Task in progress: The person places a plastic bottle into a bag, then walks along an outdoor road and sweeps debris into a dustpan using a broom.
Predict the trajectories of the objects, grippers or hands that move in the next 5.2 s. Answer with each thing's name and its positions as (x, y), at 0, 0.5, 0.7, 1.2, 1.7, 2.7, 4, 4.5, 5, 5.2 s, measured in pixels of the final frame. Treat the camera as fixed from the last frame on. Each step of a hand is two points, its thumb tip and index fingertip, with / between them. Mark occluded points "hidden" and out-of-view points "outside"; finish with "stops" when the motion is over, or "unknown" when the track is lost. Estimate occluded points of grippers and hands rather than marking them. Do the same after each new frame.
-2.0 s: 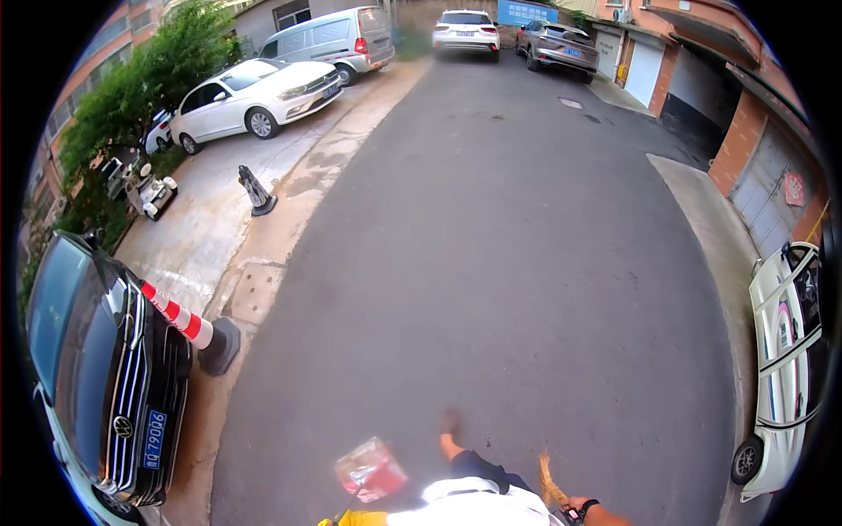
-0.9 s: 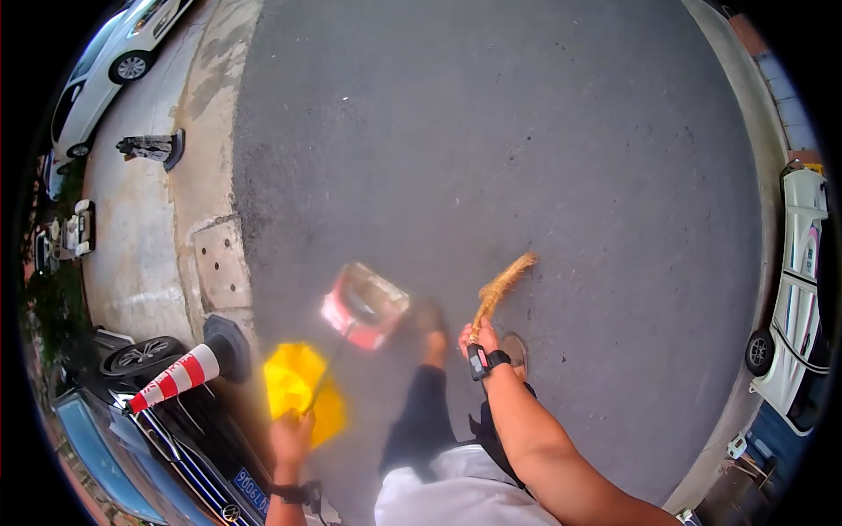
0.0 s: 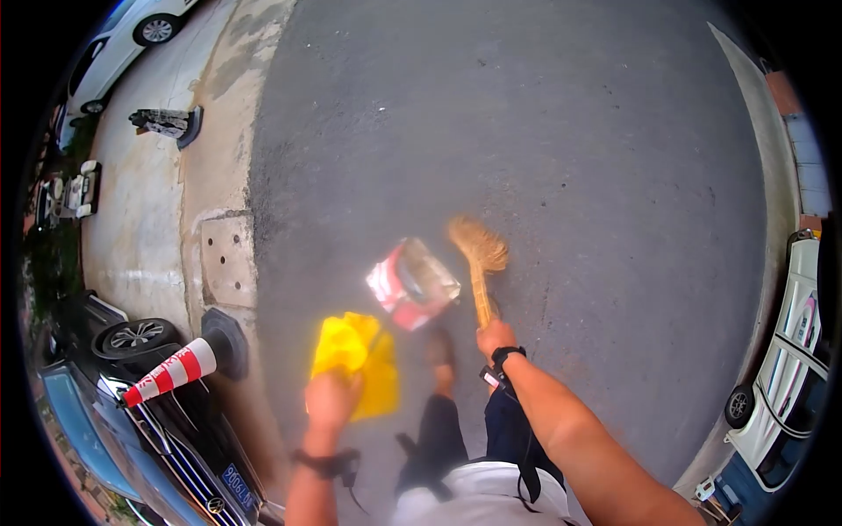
straw broom: (479, 263) (475, 257) (451, 262) (454, 240) (436, 85) (319, 62) outside outside outside outside
red and white long-handled dustpan: (413, 284) (403, 272) (399, 266) (368, 253) (275, 149) (262, 85) (222, 44) (214, 10) outside outside
yellow bag: (355, 362) (328, 337) (334, 335) (315, 379) (243, 256) (220, 140) (201, 81) (188, 38) (209, 17) (218, 9)
left hand: (355, 376)/(342, 379) (353, 376)/(342, 381) (352, 372)/(341, 377) (298, 383)/(292, 390) (232, 243)/(229, 259) (216, 143)/(212, 158) (193, 81)/(189, 95) (202, 24)/(199, 35) (213, 11)/(209, 19) (213, 10)/(208, 18)
right hand: (482, 328)/(490, 323) (511, 331)/(521, 312) (478, 333)/(491, 318) (525, 313)/(529, 289) (477, 126)/(488, 124) (368, 45)/(374, 44) outside outside outside outside

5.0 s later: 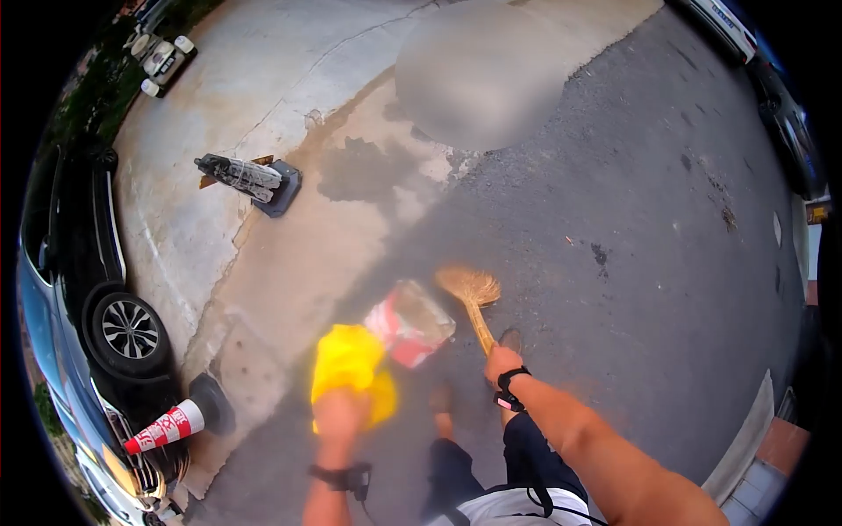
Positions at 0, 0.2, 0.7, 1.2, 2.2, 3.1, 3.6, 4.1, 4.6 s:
straw broom: (472, 301) (461, 345) (600, 328) (665, 345) (635, 226) (695, 290) (710, 177) (691, 139) (715, 140)
red and white long-handled dustpan: (410, 323) (423, 319) (522, 296) (631, 235) (625, 165) (663, 164) (682, 129) (673, 103) (666, 88)
yellow bag: (353, 371) (374, 395) (432, 360) (586, 222) (585, 141) (647, 149) (671, 114) (659, 79) (673, 84)
left hand: (365, 393)/(352, 397) (366, 390)/(351, 393) (428, 363)/(408, 362) (584, 226)/(568, 222) (589, 152)/(575, 147) (642, 119)/(633, 115) (668, 92)/(662, 89) (657, 66)/(655, 65) (669, 62)/(666, 61)
right hand: (495, 361)/(499, 354) (507, 404)/(512, 388) (602, 401)/(604, 391) (647, 390)/(646, 390) (650, 285)/(650, 286) (696, 310)/(692, 311) (711, 186)/(710, 183) (705, 161)/(701, 163) (731, 161)/(726, 165)

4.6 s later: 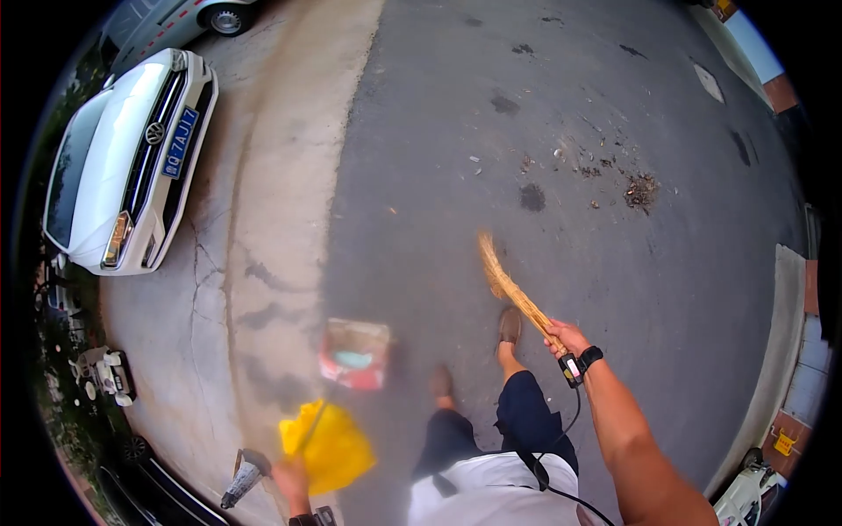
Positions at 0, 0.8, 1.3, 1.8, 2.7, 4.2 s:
straw broom: (508, 287) (304, 231) (349, 209) (348, 205) (442, 152) (502, 215)
red and white long-handled dustpan: (354, 354) (316, 284) (300, 270) (328, 268) (359, 268) (362, 270)
yellow bag: (328, 446) (292, 359) (271, 346) (297, 350) (320, 351) (308, 348)
left hand: (295, 455)/(292, 462) (280, 379)/(278, 386) (270, 368)/(269, 376) (274, 371)/(275, 379) (286, 363)/(281, 380) (279, 354)/(273, 365)
right hand: (546, 328)/(544, 320) (332, 260)/(335, 259) (368, 240)/(381, 238) (375, 235)/(390, 232) (470, 183)/(478, 187) (542, 257)/(549, 252)

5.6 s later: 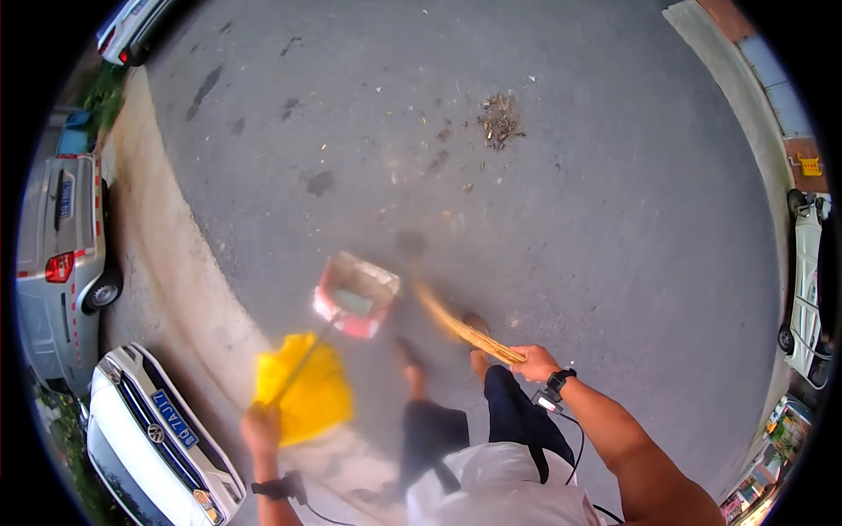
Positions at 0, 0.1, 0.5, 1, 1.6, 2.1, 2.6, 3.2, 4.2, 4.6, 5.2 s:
straw broom: (458, 327) (449, 345) (458, 298) (480, 333) (492, 265) (398, 216) (417, 210) (398, 172) (355, 255) (390, 198) (371, 213)
red and white long-handled dustpan: (357, 295) (351, 294) (314, 302) (278, 322) (296, 268) (321, 208) (320, 202) (309, 204) (294, 231) (297, 235) (296, 243)
yellow bag: (305, 388) (301, 387) (269, 375) (245, 375) (246, 315) (263, 250) (264, 257) (259, 254) (255, 289) (252, 290) (257, 298)
left hand: (269, 404)/(265, 408) (262, 398)/(259, 403) (257, 394)/(251, 396) (248, 378)/(244, 379) (247, 327)/(242, 328) (260, 264)/(254, 269) (261, 267)/(255, 274) (260, 269)/(255, 275) (255, 297)/(251, 304) (257, 303)/(254, 309) (259, 304)/(256, 311)
right hand: (511, 365)/(509, 346) (495, 372)/(495, 355) (497, 350)/(502, 332) (504, 385)/(505, 392) (482, 294)/(482, 297) (410, 269)/(414, 263) (421, 271)/(431, 259) (421, 228)/(425, 217) (409, 300)/(412, 279) (423, 269)/(431, 245) (420, 275)/(420, 248)

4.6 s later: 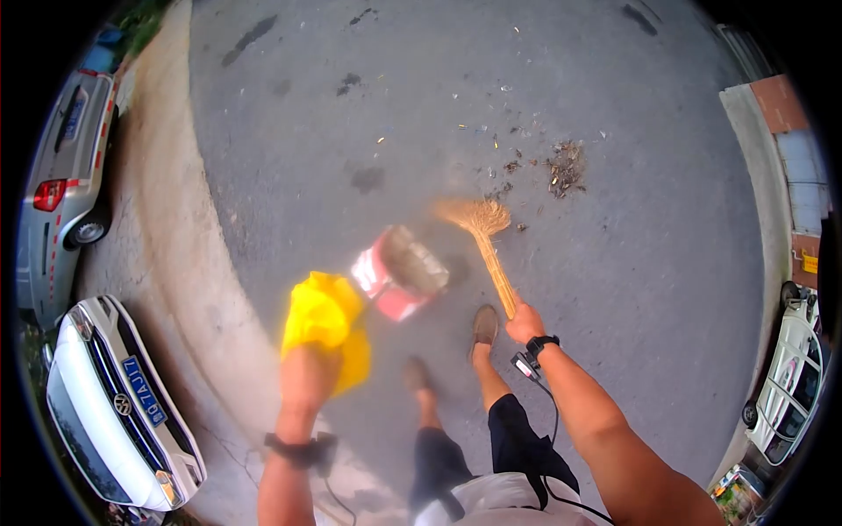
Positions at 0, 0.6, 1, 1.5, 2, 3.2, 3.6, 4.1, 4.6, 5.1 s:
straw broom: (483, 239) (462, 252) (432, 310) (441, 262) (511, 299) (452, 309) (490, 303) (461, 314) (430, 331) (438, 252)
red and white long-handled dustpan: (400, 272) (398, 282) (391, 299) (393, 301) (393, 303) (399, 298) (400, 304) (393, 311) (387, 318) (358, 326)
yellow bag: (326, 329) (332, 340) (329, 360) (326, 369) (323, 365) (333, 349) (331, 355) (327, 360) (323, 365) (308, 404)
left hand: (336, 349)/(324, 352) (337, 351)/(325, 354) (324, 374)/(313, 381) (321, 386)/(313, 392) (327, 394)/(319, 397) (343, 374)/(332, 377) (342, 380)/(331, 381) unknown
right hand: (505, 325)/(514, 301) (505, 333)/(507, 304) (489, 375)/(488, 346) (478, 326)/(477, 310) (533, 384)/(543, 358) (487, 379)/(489, 359) (512, 382)/(522, 356) (499, 402)/(507, 373) (473, 400)/(477, 371) (459, 328)/(461, 306)

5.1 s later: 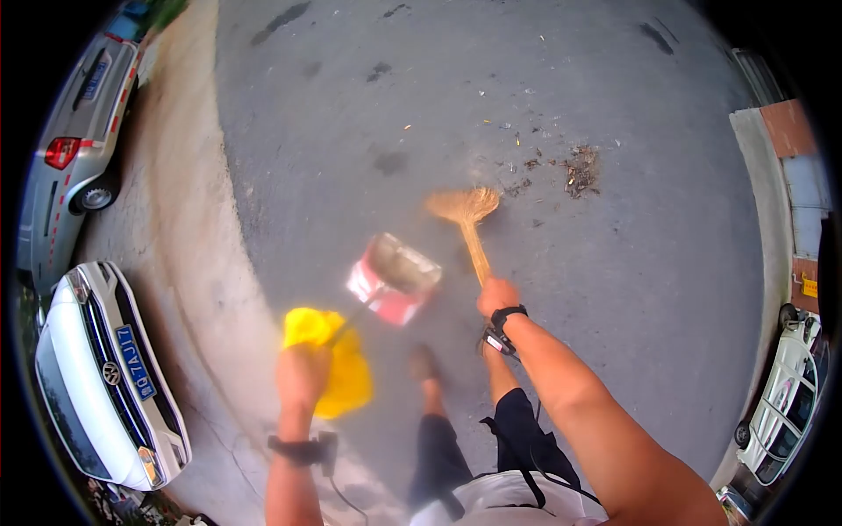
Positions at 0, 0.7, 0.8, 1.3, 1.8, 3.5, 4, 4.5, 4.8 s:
straw broom: (468, 225) (478, 300) (489, 300) (600, 292) (626, 245) (640, 124) (623, 128) (604, 133) (590, 137)
red and white long-handled dustpan: (393, 279) (396, 284) (402, 286) (499, 244) (573, 156) (564, 115) (569, 110) (574, 104) (577, 100)
yellow bag: (329, 360) (326, 346) (327, 349) (402, 345) (505, 171) (514, 110) (522, 105) (531, 101) (536, 98)
left hand: (323, 348)/(313, 359) (319, 349)/(307, 356) (319, 351)/(308, 359) (388, 314)/(367, 330) (496, 169)/(473, 176) (510, 122)/(503, 125) unknown
right hand: (485, 301)/(487, 280) (500, 382)/(503, 363) (506, 384)/(506, 371) (595, 351)/(591, 350) (614, 256)/(611, 258) (671, 181)/(670, 174) unknown

